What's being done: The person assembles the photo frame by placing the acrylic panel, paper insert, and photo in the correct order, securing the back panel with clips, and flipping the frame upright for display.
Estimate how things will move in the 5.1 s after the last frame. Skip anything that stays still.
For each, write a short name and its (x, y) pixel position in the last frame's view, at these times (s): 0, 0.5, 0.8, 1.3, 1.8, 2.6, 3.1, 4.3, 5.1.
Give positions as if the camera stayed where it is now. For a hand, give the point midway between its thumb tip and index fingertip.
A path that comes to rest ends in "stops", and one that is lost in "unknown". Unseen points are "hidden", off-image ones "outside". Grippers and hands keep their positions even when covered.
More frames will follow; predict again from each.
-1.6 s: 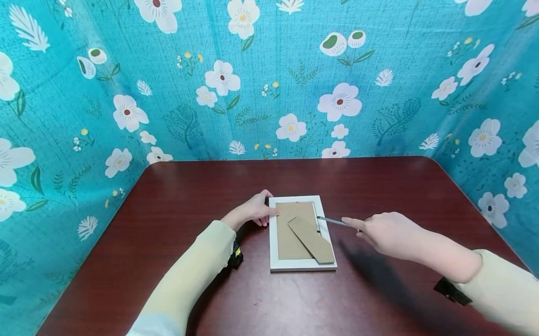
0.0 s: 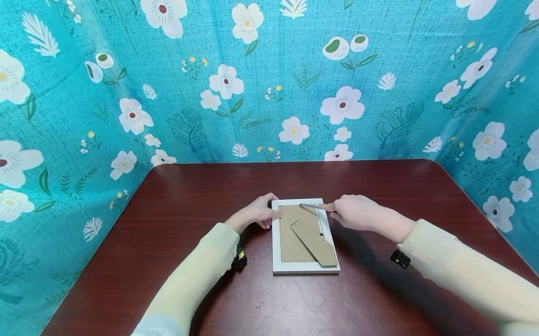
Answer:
black and yellow screwdriver: (334, 210) (335, 212) (334, 212) (333, 219) (334, 221) (342, 212) (346, 221) (320, 227) (317, 226)
right hand: (330, 213) (331, 215) (332, 215) (334, 220) (334, 220) (341, 215) (342, 223) (324, 233) (321, 231)

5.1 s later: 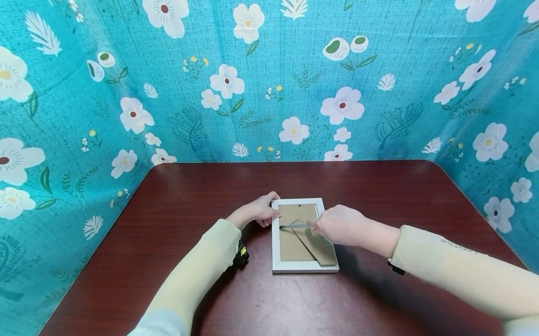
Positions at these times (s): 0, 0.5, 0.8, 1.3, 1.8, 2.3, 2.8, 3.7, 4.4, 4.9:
black and yellow screwdriver: (317, 226) (321, 231) (321, 233) (340, 228) (356, 240) (355, 253) (350, 255) (346, 253) (346, 253) (349, 237)
right hand: (321, 230) (324, 236) (323, 236) (336, 229) (362, 246) (358, 259) (357, 261) (353, 257) (355, 258) (353, 245)

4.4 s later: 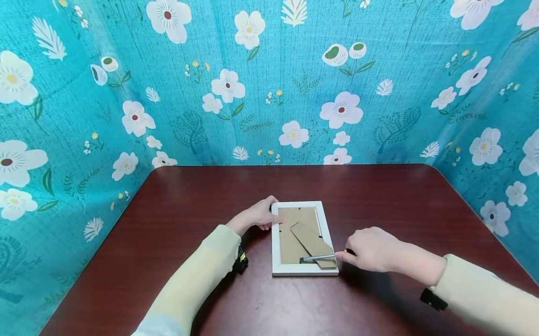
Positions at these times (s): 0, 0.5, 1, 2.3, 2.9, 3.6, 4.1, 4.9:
black and yellow screwdriver: (345, 255) (348, 239) (357, 214) (381, 218) stops
right hand: (354, 260) (352, 247) (362, 217) (387, 220) (387, 222) (386, 220) (358, 207) (324, 215)

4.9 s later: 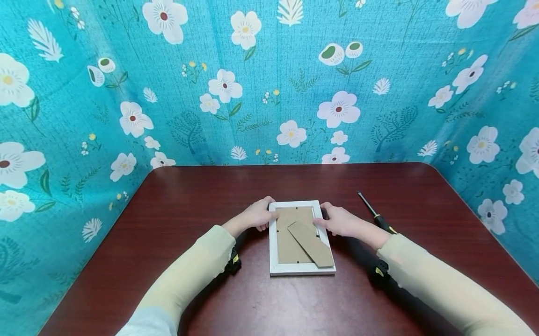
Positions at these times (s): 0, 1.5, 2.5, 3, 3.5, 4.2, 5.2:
white photo frame: (300, 236) (298, 227) (290, 216) (287, 208) (288, 212) (289, 218) (285, 208)
left hand: (282, 211) (281, 238) (272, 222) (268, 204) (275, 206) (288, 218) (271, 213)
right hand: (322, 214) (324, 216) (318, 193) (309, 174) (294, 180) (304, 196) (317, 190)

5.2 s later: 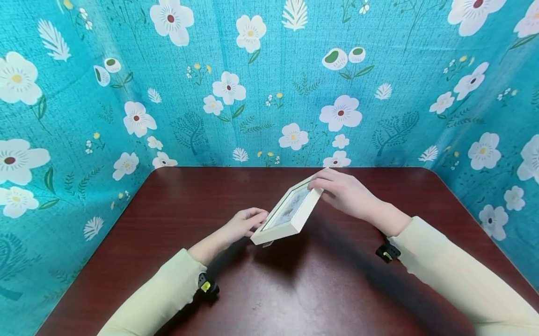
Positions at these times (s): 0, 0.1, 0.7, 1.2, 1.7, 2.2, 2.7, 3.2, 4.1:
white photo frame: (286, 210) (288, 209) (293, 212) (292, 212) (290, 216) (296, 215) (301, 222) (302, 227) (303, 229)
left hand: (273, 214) (274, 217) (277, 220) (276, 220) (272, 220) (279, 219) (280, 222) (282, 223) (283, 226)
right hand: (319, 192) (319, 193) (322, 201) (324, 200) (329, 195) (322, 208) (325, 212) (325, 220) (326, 220)

